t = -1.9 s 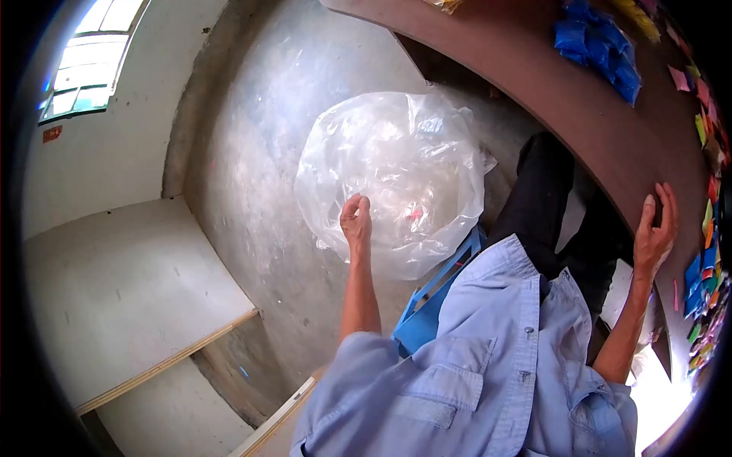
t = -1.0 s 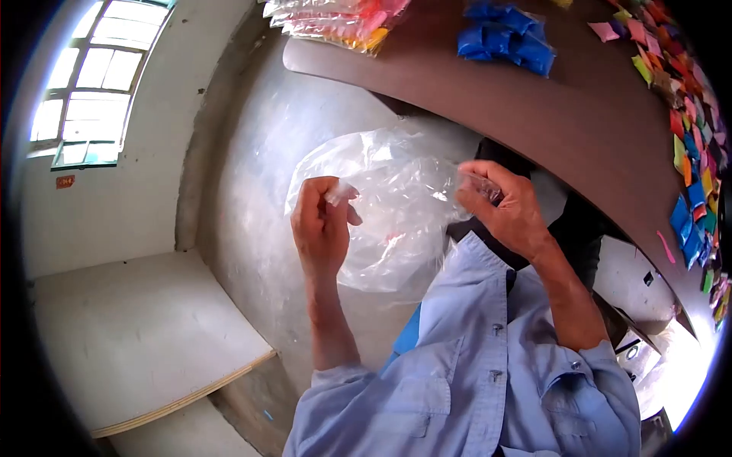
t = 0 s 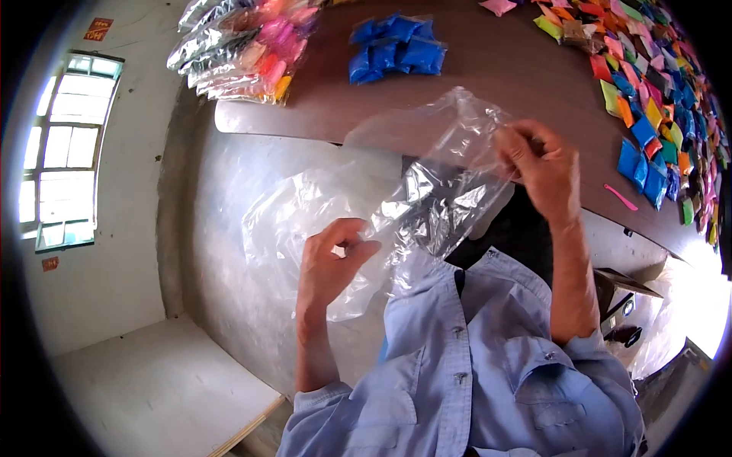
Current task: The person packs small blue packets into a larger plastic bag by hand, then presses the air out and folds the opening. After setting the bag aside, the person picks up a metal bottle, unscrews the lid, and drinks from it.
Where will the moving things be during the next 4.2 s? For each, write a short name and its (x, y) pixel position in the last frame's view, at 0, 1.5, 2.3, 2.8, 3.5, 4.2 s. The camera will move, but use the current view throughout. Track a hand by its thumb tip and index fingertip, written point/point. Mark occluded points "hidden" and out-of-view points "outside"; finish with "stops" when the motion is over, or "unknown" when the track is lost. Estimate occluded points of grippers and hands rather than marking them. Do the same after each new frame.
clear plastic packing bag: (437, 183) (537, 191) (531, 168) (546, 158) (523, 162) (538, 140)
left hand: (376, 248)/(366, 233) (524, 169)/(503, 144) (532, 187)/(527, 170) (534, 204)/(532, 214) (501, 176)/(497, 183) (510, 129)/(522, 130)
right hand: (499, 132)/(496, 139) (582, 166)/(574, 183) (585, 145)/(580, 141) (598, 124)/(596, 121) (625, 119)/(622, 123) (595, 201)/(590, 193)

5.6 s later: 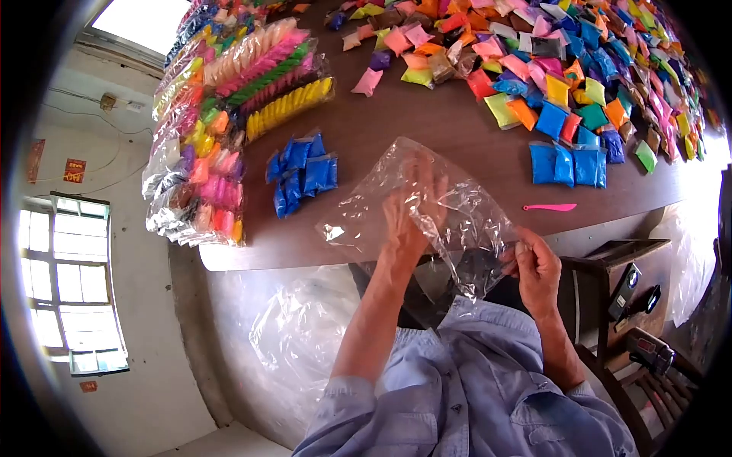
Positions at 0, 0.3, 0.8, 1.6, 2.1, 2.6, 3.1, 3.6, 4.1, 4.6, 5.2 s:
clear plastic packing bag: (421, 217) (424, 218) (425, 203) (433, 210) (433, 170) (426, 170) (423, 169) (424, 161) (425, 161) (424, 158) (419, 155)
small blue packet: (320, 174) (320, 174) (320, 174) (320, 174) (320, 174) (320, 174) (320, 174) (322, 173) (354, 166) (421, 187) (459, 199)
left hand: (445, 181)/(427, 155) (428, 172)/(410, 149) (496, 236)/(499, 197) (432, 181)/(411, 149) (439, 234)/(425, 201) (422, 224)/(403, 191) (389, 221)/(372, 202) (314, 177)/(303, 172) (356, 177)/(343, 163) (411, 193)/(408, 180) (438, 207)/(441, 189)
right hand: (520, 244)/(515, 229) (520, 248)/(515, 232) (528, 227)/(515, 222) (523, 241)/(515, 227) (523, 211)/(518, 196) (511, 215)/(514, 198) (507, 222)/(524, 190) (499, 213)/(508, 187) (497, 214)/(505, 190) (496, 216)/(504, 190) (482, 214)/(504, 175)

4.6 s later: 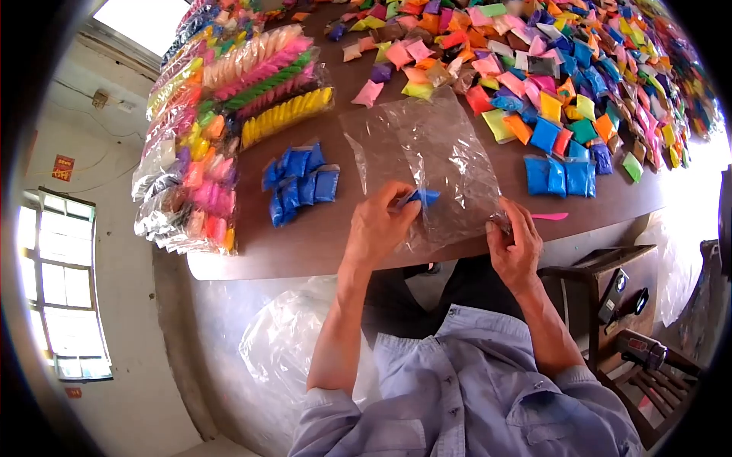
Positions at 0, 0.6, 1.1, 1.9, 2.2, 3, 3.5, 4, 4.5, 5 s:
small blue packet: (421, 198) (458, 209) (487, 204) (490, 200) (485, 204) (500, 211) (503, 212) (495, 211) stops
small blue packet: (326, 184) (326, 184) (326, 184) (326, 184) (326, 184) (326, 184) (326, 184) (326, 184) (327, 175) (338, 209)
left hand: (414, 203)/(410, 190) (439, 217)/(442, 199) (465, 216)/(473, 203) (458, 222)/(471, 202) (462, 225)/(475, 203) (471, 227)/(479, 208) (471, 225)/(482, 213) (465, 227)/(466, 213) (331, 184)/(325, 176) (340, 199)/(328, 180)
right hand: (494, 225)/(503, 200) (481, 223)/(503, 186) (497, 211)/(513, 179) (446, 222)/(461, 211) (456, 226)/(458, 223) (519, 214)/(526, 192) (516, 206)/(522, 187) stops

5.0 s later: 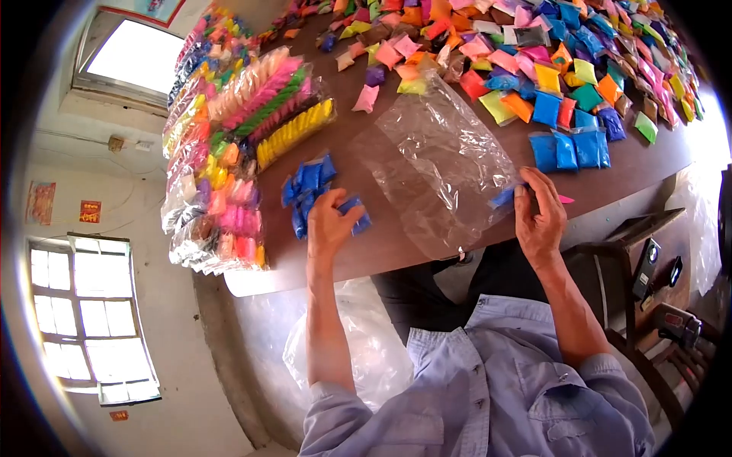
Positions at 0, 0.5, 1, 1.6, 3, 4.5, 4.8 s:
clear plastic packing bag: (435, 166) (438, 158) (433, 158) (433, 155) (407, 185) (409, 175) (407, 174)
small blue packet: (355, 215) (457, 180) (481, 185) (497, 183) (472, 199) hidden hidden
small blue packet: hidden (310, 204) (310, 204) (310, 204) (303, 208) (451, 194) (464, 189)
left hand: (354, 206)/(341, 189) (453, 179)/(438, 173) (468, 201)/(465, 184) (480, 197)/(484, 181) (309, 205)/(301, 205) (441, 204)/(431, 185) (450, 209)/(446, 191)
right hand: (523, 189)/(525, 171) (522, 189)/(525, 170) (514, 187)/(516, 168) (515, 184)/(515, 161) (485, 188)/(484, 174) stops

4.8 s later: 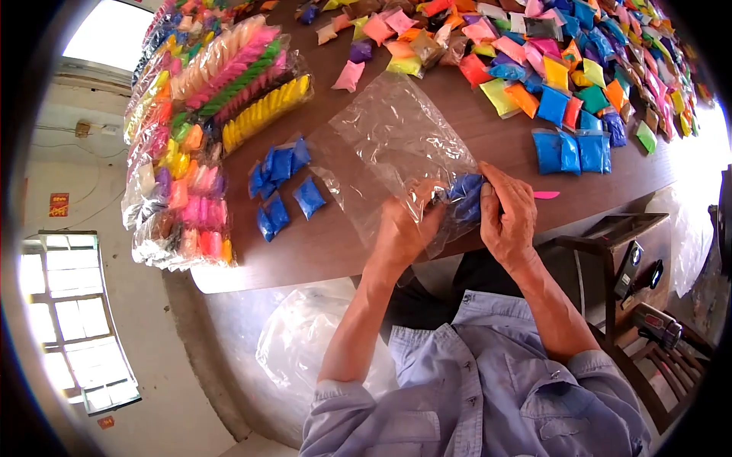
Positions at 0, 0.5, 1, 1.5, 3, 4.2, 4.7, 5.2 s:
small blue packet: (310, 198) (310, 198) (310, 198) (315, 210) (451, 178) (451, 180) hidden hidden
small blue packet: (265, 224) (265, 224) (265, 224) (265, 224) (265, 224) (271, 234) (372, 192) (429, 173)
left hand: (443, 207)/(439, 186) (446, 203)/(447, 180) (322, 196)/(316, 188) (315, 207)/(304, 195) (427, 195)/(440, 170) (274, 231)/(261, 224) (376, 196)/(362, 179) (415, 183)/(407, 164)
right hand: (489, 189)/(485, 166) (488, 189)/(482, 163) (488, 188)/(481, 165) (487, 189)/(481, 166) (469, 186)/(463, 157) stops

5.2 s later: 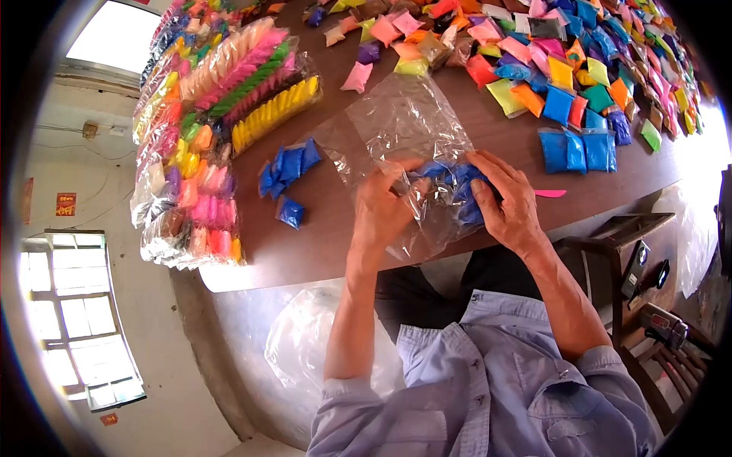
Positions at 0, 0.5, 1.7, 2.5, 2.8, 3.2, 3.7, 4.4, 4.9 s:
clear plastic packing bag: (409, 166) (409, 166) (404, 174) (404, 180) (402, 181) (405, 181) (406, 173) (407, 170) (410, 179)
small blue packet: (437, 171) (445, 162) (454, 174) (453, 175) hidden hidden hidden hidden hidden
small blue packet: (291, 213) (291, 213) (291, 213) (291, 214) (301, 229) (367, 181) (440, 159) (452, 162) (454, 163)
left hand: (424, 181)/(415, 163) (431, 173)/(426, 156) (437, 189)/(442, 167) (287, 214)/(275, 212) (297, 228)/(287, 221) (361, 190)/(353, 179) (422, 170)/(421, 153) (426, 174)/(435, 158) (286, 187)/(281, 185)

